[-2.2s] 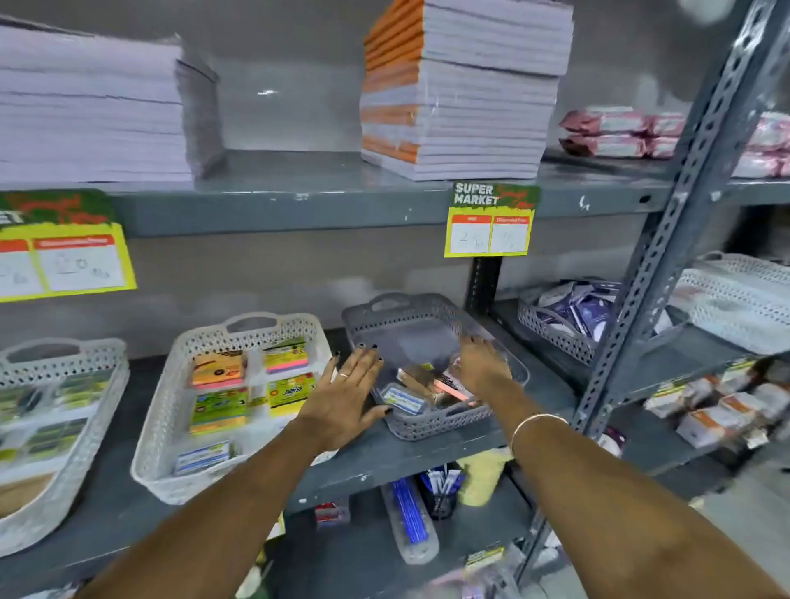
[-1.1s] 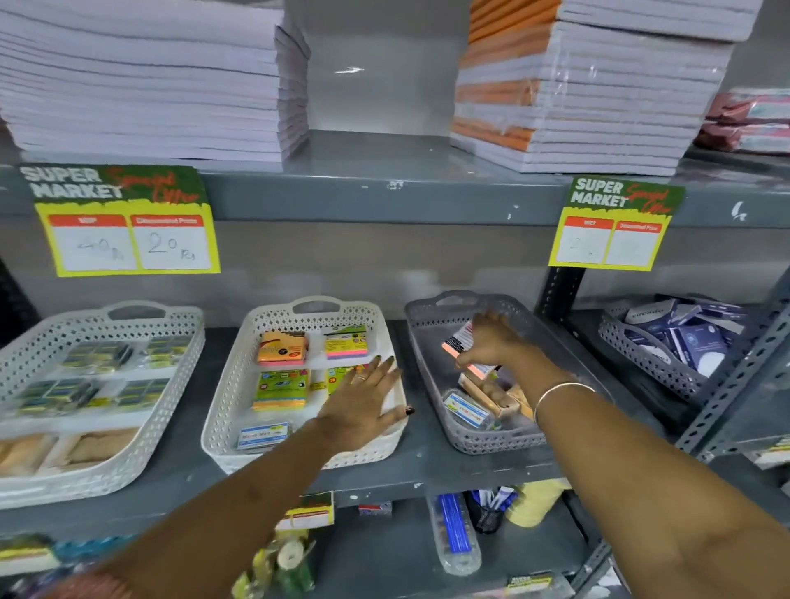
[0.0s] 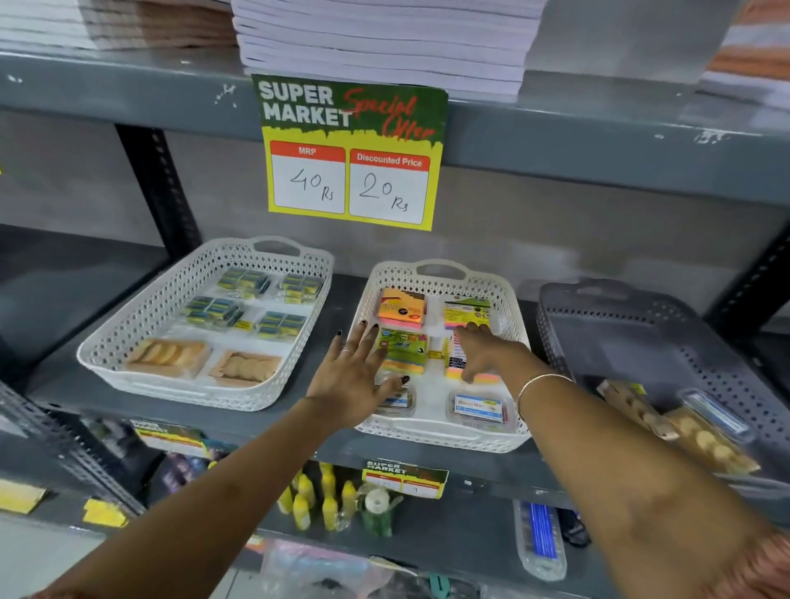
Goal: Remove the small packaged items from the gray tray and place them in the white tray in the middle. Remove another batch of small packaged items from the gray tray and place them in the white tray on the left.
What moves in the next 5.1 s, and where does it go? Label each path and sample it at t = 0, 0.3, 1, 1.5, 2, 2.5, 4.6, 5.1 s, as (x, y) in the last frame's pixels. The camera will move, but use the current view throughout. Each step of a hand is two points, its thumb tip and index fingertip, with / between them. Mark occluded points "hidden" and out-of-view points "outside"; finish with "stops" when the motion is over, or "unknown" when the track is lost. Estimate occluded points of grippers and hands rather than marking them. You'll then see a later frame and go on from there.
clear pin box with blue label: hidden hidden (619, 432) (603, 400) (502, 348) (472, 400) (481, 401) (481, 401)
green and blue clip pack: hidden hidden hidden (621, 434) (621, 434) (621, 434) hidden (592, 362)
left hand: (409, 377)/(393, 332) (407, 375)/(395, 336) (566, 457)/(569, 396) (561, 462)/(561, 397) (458, 432)/(437, 358) (430, 424)/(404, 368) (384, 391)/(351, 349) (386, 392)/(350, 348)
right hand: (468, 379)/(457, 328) (452, 376)/(454, 322) (592, 425)/(608, 415) (609, 420)/(607, 379) (505, 370)/(503, 330) (478, 417)/(469, 376) (613, 426)/(616, 410) (594, 383)/(617, 361)

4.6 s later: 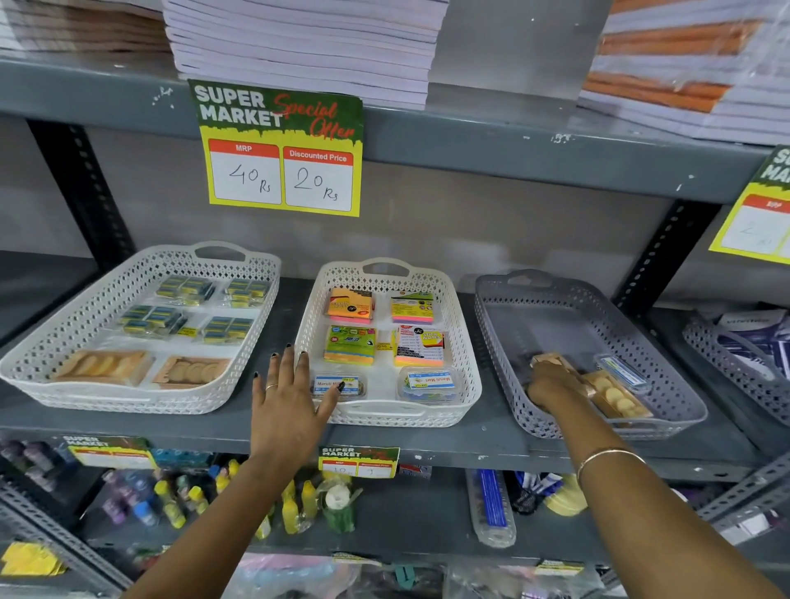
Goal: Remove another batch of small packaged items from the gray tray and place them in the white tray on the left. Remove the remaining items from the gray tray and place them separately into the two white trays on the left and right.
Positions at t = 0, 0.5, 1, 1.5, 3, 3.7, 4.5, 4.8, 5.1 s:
green and blue clip pack: hidden (520, 339) (352, 280) (206, 316) (226, 325) stops
brown wooden pieces pack: (558, 368) (558, 368) (558, 368) (558, 368) (558, 368) (547, 368) (453, 292) (273, 287) (171, 318)
left hand: (335, 379)/(301, 343) (336, 379)/(299, 342) (180, 366)/(156, 325) (75, 362)/(93, 329) (334, 367)/(319, 322) (499, 415)/(483, 368) (387, 355)/(364, 309) (171, 349)/(127, 316) (74, 364)/(36, 328)
right hand: (541, 394)/(543, 380) (522, 357)/(540, 337) (348, 303)/(364, 280) (206, 328)/(222, 295) (420, 303)/(424, 292) (539, 363)/(560, 358) (435, 278)/(449, 276) (248, 298)/(266, 291) (128, 332)/(152, 318)

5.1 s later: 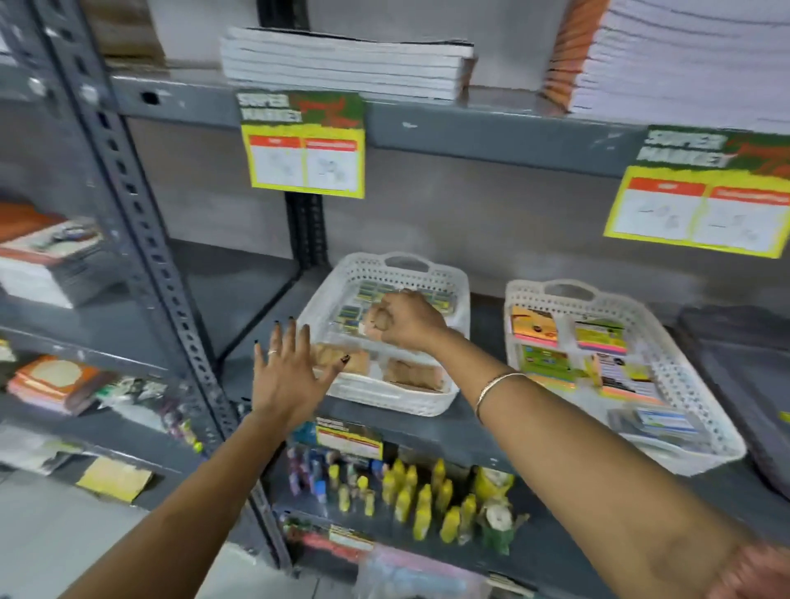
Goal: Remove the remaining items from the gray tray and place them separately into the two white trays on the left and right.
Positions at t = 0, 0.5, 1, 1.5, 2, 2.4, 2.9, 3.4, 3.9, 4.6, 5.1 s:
brown wooden pieces pack: (378, 321) (329, 343) (340, 348) (317, 346) stops
light wooden pieces pack: outside outside outside outside outside outside outside (665, 310) (419, 322) (396, 362) (405, 362)
left hand: (341, 357)/(301, 321) (331, 355)/(303, 323) (336, 353)/(310, 319) (594, 396)/(555, 341) (756, 468)/(740, 416) (755, 477)/(732, 416) (759, 479)/(732, 417) (562, 367)/(523, 325) (408, 373)/(366, 336) (400, 376)/(371, 344) (481, 366)/(444, 328)
right hand: (366, 332)/(377, 321) (332, 356)/(323, 327) (352, 357)/(355, 305) (609, 344)/(611, 318) outside outside outside (653, 319)/(681, 304) (420, 339)/(429, 304) (403, 379)/(403, 337) (523, 317)/(529, 293)

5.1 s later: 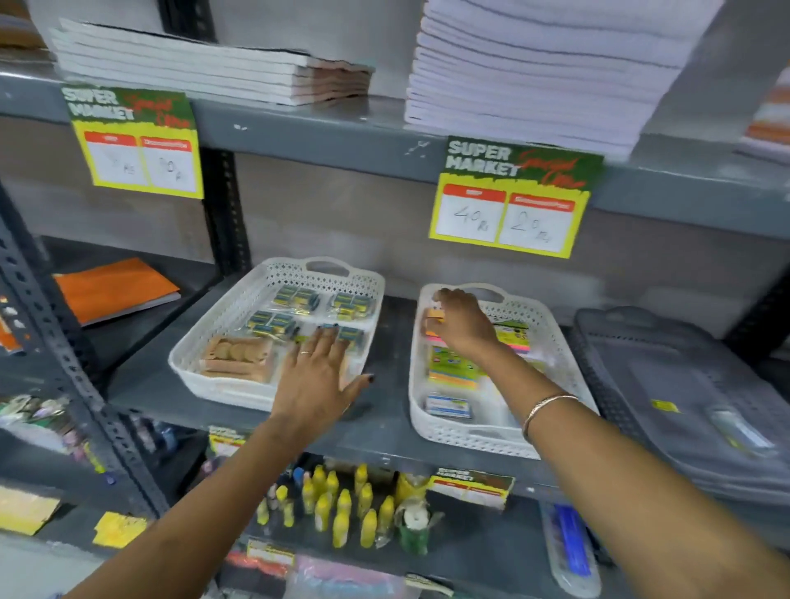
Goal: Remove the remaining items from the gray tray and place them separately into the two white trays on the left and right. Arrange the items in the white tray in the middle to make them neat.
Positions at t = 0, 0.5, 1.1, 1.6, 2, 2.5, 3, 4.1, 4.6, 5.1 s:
clear pin box with blue label: (742, 431) (742, 431) (720, 423) (703, 416) (599, 334) (465, 382) (455, 392) (453, 395) (453, 395) (465, 398)
left hand: (372, 368)/(345, 331) (562, 426)/(545, 382) (620, 472)/(612, 422) (625, 470)/(617, 415) (545, 411)/(498, 356) (475, 409)/(434, 365) (456, 402)/(415, 360) (455, 401)/(412, 361) (453, 402)/(411, 361) (461, 403)/(452, 362)
right hand: (426, 319)/(436, 296) (660, 381)/(677, 375) (720, 419)/(750, 406) (712, 418)/(737, 409) (600, 346)/(612, 332) (463, 397)/(462, 370) (454, 407)/(448, 374) (450, 413)/(442, 373) (451, 413)/(443, 374) (510, 407)/(507, 377)

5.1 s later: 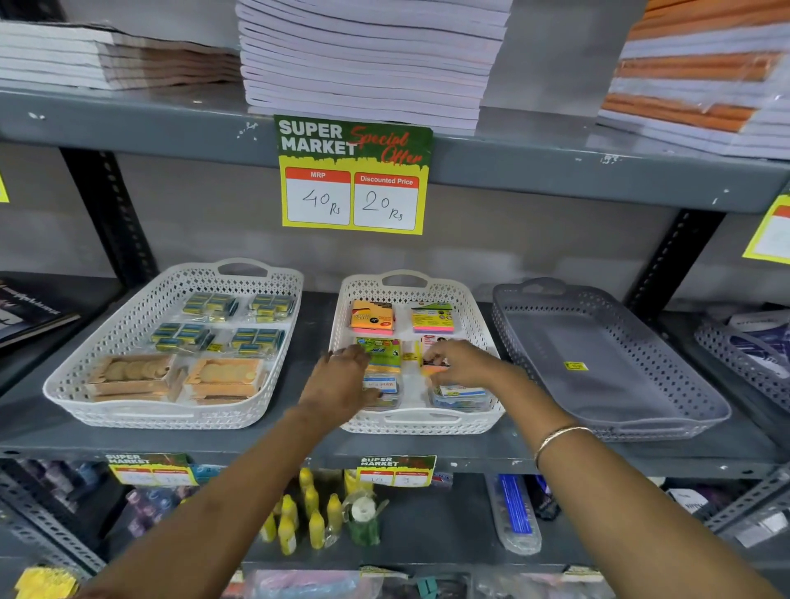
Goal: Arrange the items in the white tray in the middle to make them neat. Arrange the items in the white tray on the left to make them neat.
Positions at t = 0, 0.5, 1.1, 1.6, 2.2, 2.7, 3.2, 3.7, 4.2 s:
brown wooden pieces pack: (132, 372) (132, 372) (132, 372) (132, 372) (132, 372) (162, 373) (162, 375) (141, 376) (141, 376)
light wooden pieces pack: (226, 374) (226, 374) (226, 374) (226, 374) (226, 374) (205, 374) (218, 377) (238, 380) (238, 380)
left hand: (379, 391)/(370, 351) (374, 405)/(379, 375) (380, 371)/(382, 328) (377, 374)/(387, 332) (332, 318)/(330, 273) (132, 395)/(158, 355) (158, 384)/(167, 384) (168, 354)/(179, 306) (185, 358)/(203, 317)
right hand: (428, 388)/(427, 359) (433, 404)/(438, 375) (438, 376)/(432, 331) (439, 376)/(423, 328) (373, 315)/(373, 274) (215, 398)/(218, 356) (229, 396)/(221, 347) (220, 343)/(240, 306) (247, 365)/(257, 327)

